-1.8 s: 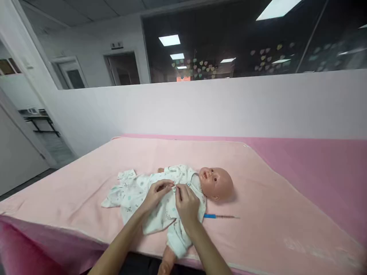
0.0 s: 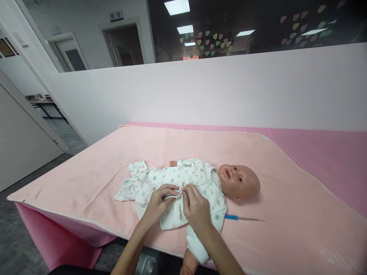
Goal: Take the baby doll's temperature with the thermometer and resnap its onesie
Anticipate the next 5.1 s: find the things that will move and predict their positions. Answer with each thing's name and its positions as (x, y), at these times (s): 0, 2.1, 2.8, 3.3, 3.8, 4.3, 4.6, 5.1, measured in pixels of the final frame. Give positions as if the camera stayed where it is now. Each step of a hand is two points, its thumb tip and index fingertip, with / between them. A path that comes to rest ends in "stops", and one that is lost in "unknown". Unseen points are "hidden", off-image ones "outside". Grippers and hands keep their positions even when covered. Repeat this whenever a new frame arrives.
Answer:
thermometer with blue end: (244, 218) (251, 214) (267, 182) (229, 188) (219, 174) (218, 173) (238, 208) (255, 225)
right hand: (187, 193)/(182, 194) (273, 217)/(274, 216) (262, 179)/(277, 204) (246, 175)/(262, 200) (228, 164)/(237, 185) (231, 167)/(239, 189) (260, 199)/(268, 223) (275, 222)/(273, 228)

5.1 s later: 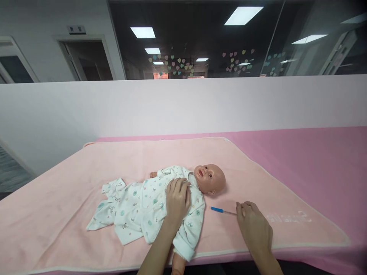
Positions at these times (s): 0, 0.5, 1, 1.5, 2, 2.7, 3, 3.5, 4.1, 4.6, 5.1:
left hand: (189, 188)/(192, 184) (184, 192)/(188, 189) (180, 196)/(181, 191) (172, 202)/(174, 197) (171, 200)/(174, 198) (172, 203)/(176, 200) (170, 202)/(171, 198) (161, 209)/(164, 204) (157, 207)/(160, 202) (157, 206)/(159, 203) (155, 206)/(156, 203)
right hand: (240, 205)/(241, 211) (189, 191)/(182, 182) (192, 189)/(189, 187) (178, 202)/(170, 192) (179, 199)/(176, 190) (180, 197)/(175, 193) (180, 197)/(176, 193) (181, 197)/(177, 192) (164, 206)/(159, 200) (165, 203)/(160, 201) (170, 202)/(165, 198)

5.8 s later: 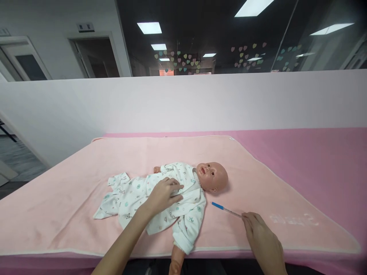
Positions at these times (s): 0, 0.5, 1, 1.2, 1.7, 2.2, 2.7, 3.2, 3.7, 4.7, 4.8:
thermometer with blue end: (229, 212) (208, 183) hidden hidden hidden hidden hidden hidden hidden hidden hidden
left hand: (182, 197)/(184, 191) (169, 151)/(168, 149) (177, 168)/(175, 165) (166, 169)/(169, 167) (172, 171)/(174, 173) (174, 163)/(173, 167) (173, 164)/(168, 171) (169, 164)/(165, 172) (158, 163)/(161, 169) (160, 167)/(161, 169) (160, 167)/(162, 169)
right hand: (248, 221)/(243, 219) (222, 189)/(218, 182) (180, 166)/(180, 162) (183, 168)/(182, 169) (204, 176)/(201, 174) (217, 160)/(211, 162) (219, 163)/(215, 163) (221, 160)/(215, 160) (224, 160)/(217, 161) (221, 161)/(214, 162) (221, 161)/(215, 162)

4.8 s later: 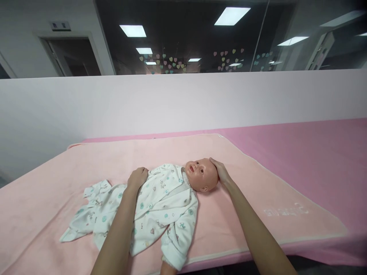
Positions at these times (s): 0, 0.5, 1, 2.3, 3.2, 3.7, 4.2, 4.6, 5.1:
left hand: (147, 170)/(150, 172) (184, 181)/(183, 177) (164, 161)/(167, 162) (179, 171)/(180, 172) (177, 175)/(183, 173) (181, 178)/(184, 177) (182, 184)/(186, 176) (179, 183)/(184, 177) (180, 182)/(184, 179)
right hand: (211, 158)/(206, 160) (211, 159)/(207, 158) (173, 172)/(171, 171) (244, 214)/(242, 215) (179, 187)/(170, 184) (184, 185)/(179, 182) (184, 183)/(181, 180) stops

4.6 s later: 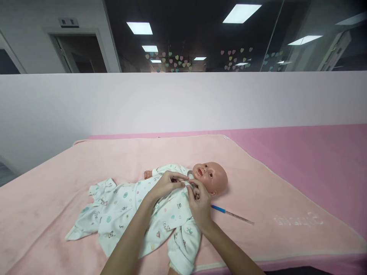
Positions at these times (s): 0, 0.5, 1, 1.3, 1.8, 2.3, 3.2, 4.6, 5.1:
left hand: (185, 185)/(190, 179) (187, 185)/(190, 182) (185, 184)/(187, 186) (182, 184)/(185, 183) (185, 183)/(188, 182) (185, 184)/(188, 183) (170, 195)/(172, 194) (169, 193)/(157, 204) (150, 204)/(148, 206)
right hand: (190, 187)/(188, 182) (192, 186)/(189, 184) (192, 187)/(188, 185) (188, 188)/(185, 182) (189, 185)/(185, 181) (189, 186)/(185, 181) (175, 192)/(169, 189) (177, 190)/(174, 190) (179, 189)/(172, 186)

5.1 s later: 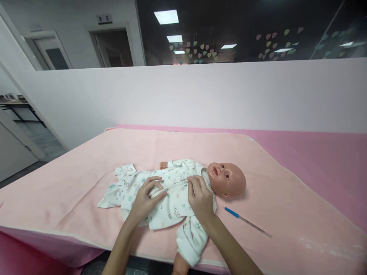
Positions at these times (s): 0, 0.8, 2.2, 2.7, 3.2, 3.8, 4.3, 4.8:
left hand: (163, 192)/(162, 194) (167, 192)/(169, 190) (168, 194)/(165, 189) (167, 193)/(164, 188) (167, 193)/(162, 185) (166, 194)/(163, 188) (167, 192)/(164, 187) (164, 191)/(165, 192)
right hand: (192, 184)/(185, 180) (171, 191)/(168, 192) stops

